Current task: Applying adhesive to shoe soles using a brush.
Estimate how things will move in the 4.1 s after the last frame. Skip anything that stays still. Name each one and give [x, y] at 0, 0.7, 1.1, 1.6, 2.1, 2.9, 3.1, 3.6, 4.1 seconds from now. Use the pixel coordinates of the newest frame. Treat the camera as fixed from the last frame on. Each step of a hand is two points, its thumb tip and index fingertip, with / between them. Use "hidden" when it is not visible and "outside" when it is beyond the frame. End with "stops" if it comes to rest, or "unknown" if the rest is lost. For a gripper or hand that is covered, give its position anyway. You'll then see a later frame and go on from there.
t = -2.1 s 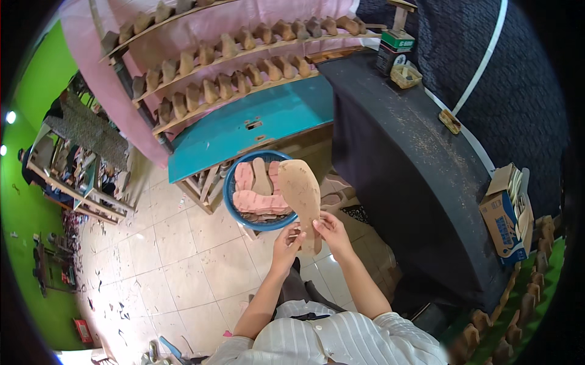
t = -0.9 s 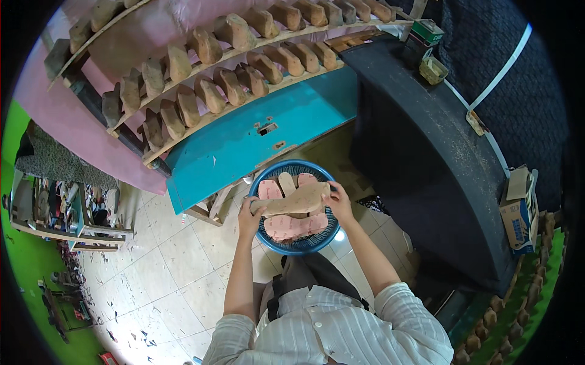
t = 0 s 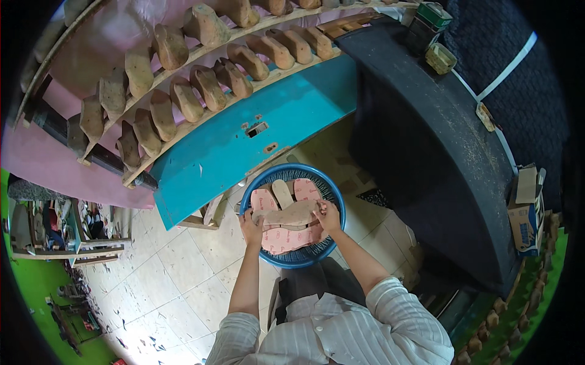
brown shoe sole with pale toe: hidden hidden [547, 237] [547, 237] [549, 231] [554, 217] [549, 198] [511, 157] [480, 111]
left hand: [262, 217]/[253, 208] [309, 237]/[307, 234] [409, 272]/[406, 271] [476, 272]/[475, 271] [509, 235]/[510, 234] [517, 208]/[516, 208] [522, 201]/[520, 195] [493, 143]/[497, 146] [463, 95]/[474, 106]
right hand: [316, 210]/[321, 199] [378, 267]/[383, 265] [440, 311]/[442, 313] [494, 298]/[496, 299] [535, 235]/[541, 234] [539, 227]/[547, 224] [529, 220]/[540, 211] [497, 190]/[504, 174] [489, 129]/[494, 125]

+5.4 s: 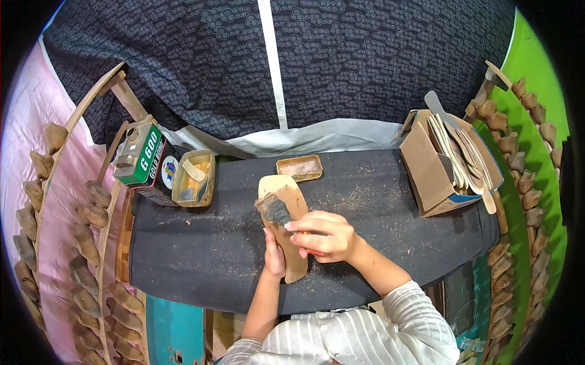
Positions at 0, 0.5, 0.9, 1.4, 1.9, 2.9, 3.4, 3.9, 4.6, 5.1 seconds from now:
brown shoe sole with pale toe: [286, 228] [286, 236] [288, 239] [287, 242] [283, 244] [283, 244] [285, 246] [279, 244] [288, 242] [285, 245]
glue brush with red-tipped handle: [289, 224] [299, 208] [292, 229] [291, 236] [298, 219] [288, 241] [304, 218] [318, 216] [284, 245] [291, 243]
left hand: [257, 229]/[295, 219] [260, 234]/[299, 227] [260, 236]/[300, 229] [258, 240]/[298, 232] [254, 241]/[294, 231] [253, 241]/[292, 234] [255, 242]/[294, 230] [248, 242]/[291, 230] [252, 242]/[286, 233] [255, 243]/[288, 231]
right hand: [296, 247]/[296, 235] [302, 238]/[302, 228] [303, 250]/[300, 243] [304, 255]/[304, 248] [305, 247]/[304, 238] [303, 258]/[300, 253] [309, 245]/[308, 237] [314, 234]/[319, 226] [297, 269]/[298, 265] [301, 266]/[301, 261]

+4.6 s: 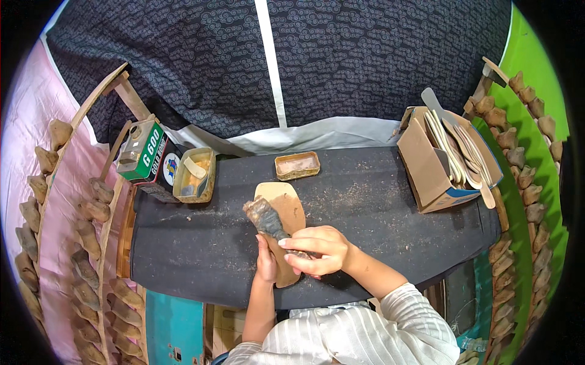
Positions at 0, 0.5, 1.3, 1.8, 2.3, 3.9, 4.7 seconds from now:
glue brush with red-tipped handle: [280, 235] [286, 232] [300, 218] [289, 228] [291, 215] [299, 223] [311, 205]
right hand: [293, 260]/[293, 254] [296, 256]/[295, 250] [305, 247]/[304, 239] [297, 253]/[298, 243] [292, 248]/[294, 238] [304, 250]/[305, 242] [316, 232]/[317, 224]

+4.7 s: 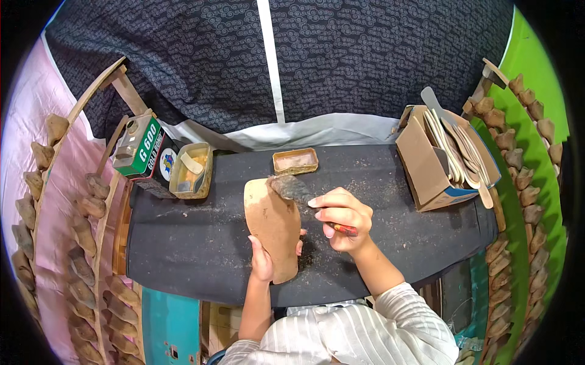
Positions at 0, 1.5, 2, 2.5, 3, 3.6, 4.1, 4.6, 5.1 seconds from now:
brown shoe sole with pale toe: [276, 229] [273, 229] [254, 216] [231, 205] [227, 212] [241, 213] [286, 220] [284, 226] [280, 226]
glue brush with red-tipped handle: [310, 202] [279, 220] [267, 229] [279, 252] [298, 259] [303, 250] [305, 204] [300, 206] [297, 209]
left hand: [244, 235]/[288, 219] [247, 233]/[282, 219] [225, 216]/[255, 193] [201, 216]/[224, 184] [198, 221]/[210, 188] [215, 218]/[234, 188] [256, 218]/[297, 205] [255, 227]/[297, 216] [251, 226]/[295, 215]
right hand: [314, 230]/[316, 221] [288, 247]/[287, 240] [281, 258]/[278, 251] [295, 274]/[290, 269] [308, 273]/[305, 267] [314, 260]/[309, 254] [309, 229]/[310, 220] [299, 234]/[302, 223] [306, 234]/[305, 224]

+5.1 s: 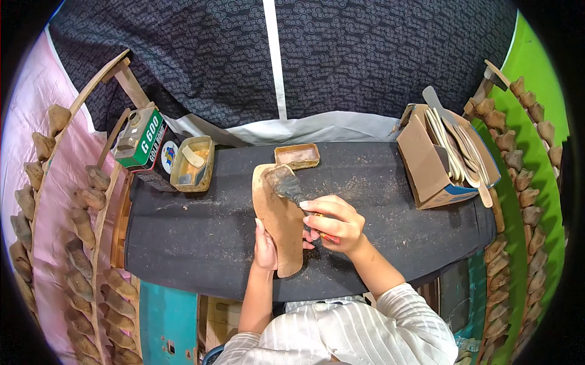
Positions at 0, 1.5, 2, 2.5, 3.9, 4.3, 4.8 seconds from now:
brown shoe sole with pale toe: [282, 219] [257, 224] [272, 217] [271, 216] outside outside [223, 364]
glue brush with red-tipped handle: [300, 201] [307, 156] [311, 160] stops
left hand: [253, 219]/[296, 208] [227, 224]/[264, 206] [240, 216]/[278, 199] [243, 228]/[242, 211] outside outside outside
right hand: [308, 227]/[308, 216] [310, 163]/[309, 155] [326, 170]/[328, 158] [293, 230]/[290, 215] outside outside [229, 353]/[223, 348]

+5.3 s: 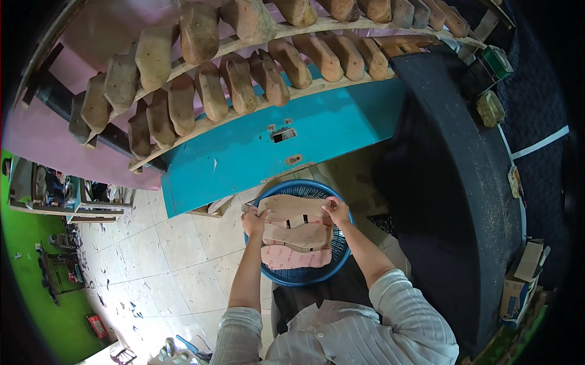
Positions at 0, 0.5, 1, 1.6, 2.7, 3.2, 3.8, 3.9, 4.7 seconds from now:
pale beige shoe sole: hidden hidden hidden hidden [529, 304] [529, 304] [527, 302] [533, 303] [518, 256]
left hand: [270, 212]/[257, 211] [267, 213]/[259, 209] [256, 227]/[254, 226] [346, 285]/[340, 287] [498, 313]/[499, 312] [517, 299]/[518, 298] [515, 299]/[516, 298] [513, 300]/[514, 298] [512, 243]/[514, 249]
right hand: [321, 206]/[326, 198] [322, 207]/[326, 199] [349, 223]/[351, 220] [401, 311]/[405, 310] [494, 333]/[496, 334] [518, 317]/[519, 319] [520, 308]/[523, 309] [522, 313]/[528, 313] [500, 287]/[508, 280]

